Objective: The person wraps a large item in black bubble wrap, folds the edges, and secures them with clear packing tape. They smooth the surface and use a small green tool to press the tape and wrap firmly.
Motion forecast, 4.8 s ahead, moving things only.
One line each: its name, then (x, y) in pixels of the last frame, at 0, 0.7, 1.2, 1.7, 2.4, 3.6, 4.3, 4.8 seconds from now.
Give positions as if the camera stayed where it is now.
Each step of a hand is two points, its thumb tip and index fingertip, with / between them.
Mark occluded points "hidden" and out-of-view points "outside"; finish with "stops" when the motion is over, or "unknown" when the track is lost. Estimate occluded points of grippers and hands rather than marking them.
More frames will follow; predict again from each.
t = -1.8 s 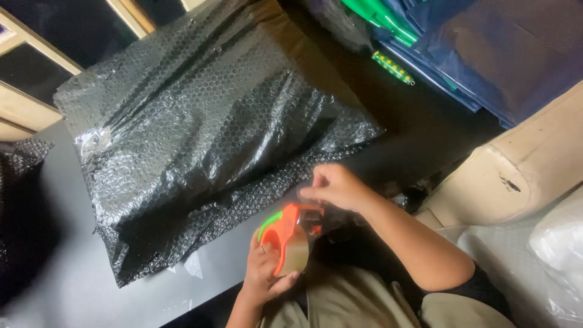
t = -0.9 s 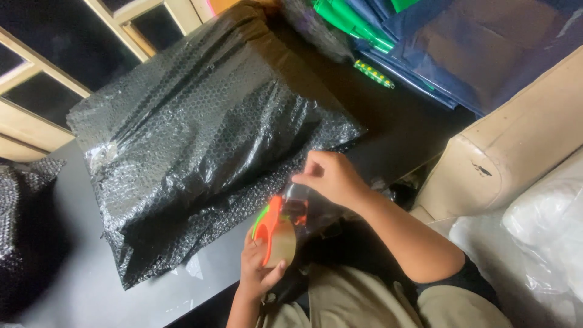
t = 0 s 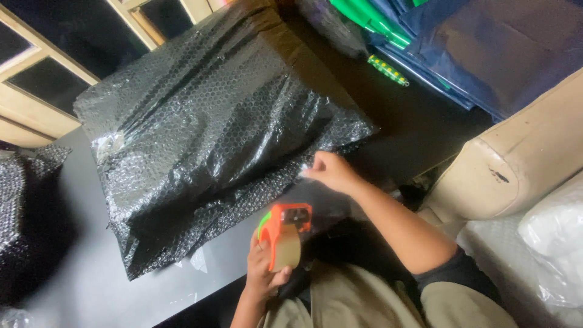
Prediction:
piece of clear tape: (304, 173) (308, 235) (301, 228) stops
piece of clear tape: hidden hidden hidden hidden hidden (290, 191) (289, 248) (279, 243)
left hand: (287, 267)/(283, 256) (264, 265)/(263, 266) (270, 267)/(261, 254) (281, 267)/(269, 256) (286, 269)/(282, 243) (275, 267)/(272, 265) (234, 286)/(227, 287) (258, 281)/(242, 261)
right hand: (304, 173)/(317, 173) (304, 235)/(311, 221) (291, 207)/(301, 192) (277, 214)/(285, 211) (281, 229)/(293, 225) (288, 186)/(295, 188) (282, 244)/(290, 230) (255, 219)/(259, 198)

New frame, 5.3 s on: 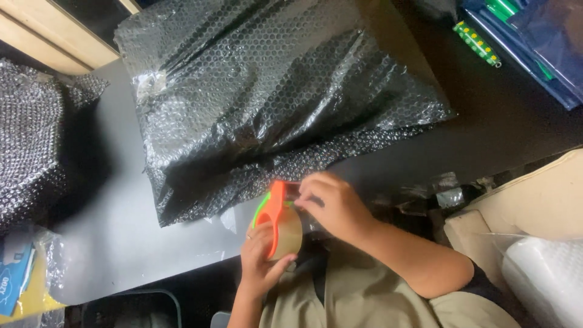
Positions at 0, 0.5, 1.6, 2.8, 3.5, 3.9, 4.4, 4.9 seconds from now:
piece of clear tape: hidden hidden (308, 182) (298, 238) stops
left hand: (296, 256)/(284, 235) (306, 252)/(282, 247) (285, 251)/(280, 244) (181, 234)/(135, 232) (286, 159)/(278, 140) (284, 177)/(280, 141) (277, 144)/(267, 133) (270, 115)/(263, 111)
right hand: (296, 204)/(305, 202) (295, 216)/(316, 216) (300, 174)/(313, 170) (298, 195)/(298, 183) (314, 174)/(303, 152) (301, 142)/(309, 146) (290, 110)/(294, 113) (306, 119)/(302, 104)

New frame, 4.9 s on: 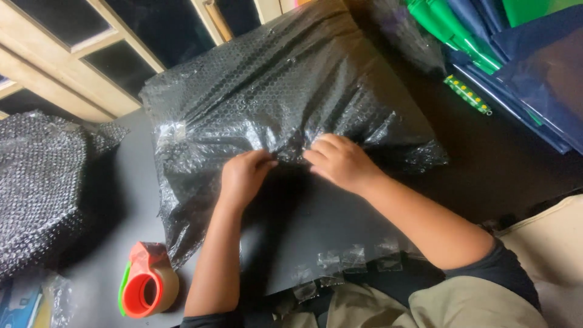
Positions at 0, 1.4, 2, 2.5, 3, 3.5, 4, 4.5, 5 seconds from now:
piece of clear tape: (453, 237) (453, 237) (452, 237) (336, 190) (294, 152) (281, 150) (286, 142) (311, 149) (311, 149)
left hand: (276, 164)/(270, 160) (283, 155)/(284, 157) (281, 156)/(278, 162) (283, 155)/(280, 159) (283, 155)/(280, 157) (283, 158)/(281, 158) (198, 217)/(172, 205) (189, 223)/(148, 215) (178, 256)/(175, 251)
right hand: (310, 167)/(306, 154) (406, 138)/(407, 133) (457, 237)/(463, 239) (343, 195)/(348, 185) (297, 160)/(307, 156) (293, 160)/(289, 152) (295, 157)/(292, 150) (233, 209)/(239, 212) (253, 226)/(244, 223)

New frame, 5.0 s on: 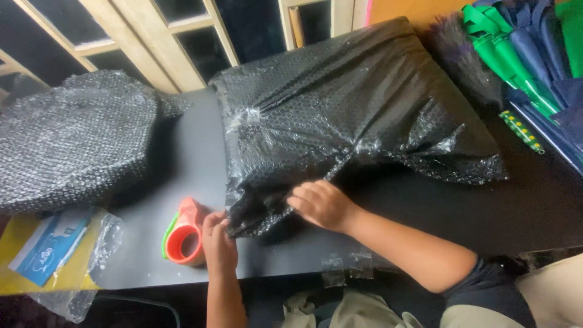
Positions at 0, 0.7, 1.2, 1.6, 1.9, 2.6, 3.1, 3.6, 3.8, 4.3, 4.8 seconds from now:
piece of clear tape: (452, 261) (452, 261) (452, 261) (452, 261) (452, 261) (452, 261) (426, 257) (272, 169) (267, 173) (264, 168) (274, 168)
left hand: (219, 220)/(216, 215) (271, 219)/(272, 191) (268, 202)/(268, 186) (261, 185)/(255, 182) (252, 174)/(253, 173) (247, 177)/(246, 178) (250, 177)/(251, 180) (253, 177)/(251, 178) (252, 176)/(251, 177) (253, 175)/(252, 174) (258, 182)/(259, 173)
right hand: (296, 206)/(290, 201) (292, 219)/(297, 225) (271, 182)/(271, 181) (271, 179)/(277, 169) (290, 156)/(293, 149) (483, 264)/(477, 270) (440, 260)/(437, 260) (271, 178)/(274, 176) (271, 179)/(284, 170) (261, 173)/(259, 169) (278, 188)/(266, 158)

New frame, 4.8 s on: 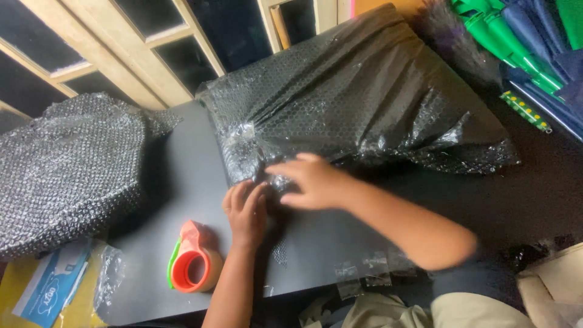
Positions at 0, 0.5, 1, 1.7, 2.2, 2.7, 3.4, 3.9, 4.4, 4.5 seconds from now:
left hand: (262, 195)/(262, 185) (257, 186)/(259, 176) (401, 193)/(412, 182) (411, 183)/(410, 180) (412, 175)/(414, 165) (403, 181)/(418, 167) stops
right hand: (284, 201)/(268, 171) (478, 194)/(490, 185) (454, 204)/(466, 196) (424, 195)/(409, 177) (425, 162)/(436, 157) (437, 175)/(449, 164) (440, 249)/(438, 247) (445, 247)/(442, 240) (462, 249)/(459, 245) (468, 260)/(469, 260)

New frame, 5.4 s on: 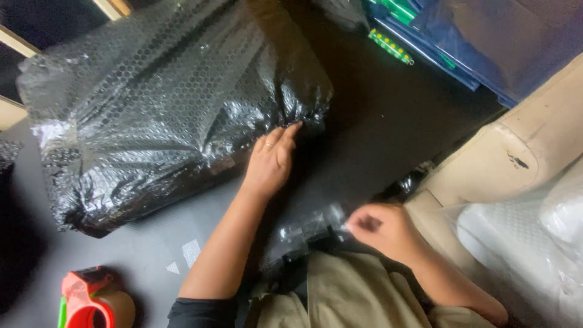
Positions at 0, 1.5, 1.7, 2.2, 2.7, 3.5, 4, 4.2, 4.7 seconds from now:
piece of clear tape: (342, 224) (296, 114) (295, 115) hidden hidden hidden hidden hidden hidden
left hand: (288, 144)/(295, 132) (293, 148)/(298, 127) (295, 151)/(301, 132) (309, 173)/(291, 175) (234, 237)/(227, 225) (261, 277)/(187, 249) (87, 208)/(74, 200) (182, 218)/(138, 205) (130, 203)/(85, 194)
right hand: (346, 227)/(346, 224) (307, 117)/(293, 103) (310, 119)/(296, 104) (326, 98)/(329, 79) (309, 51)/(309, 41) (363, 48)/(386, 66) (265, 286)/(212, 238) (241, 265)/(207, 251) (357, 173)/(336, 157)

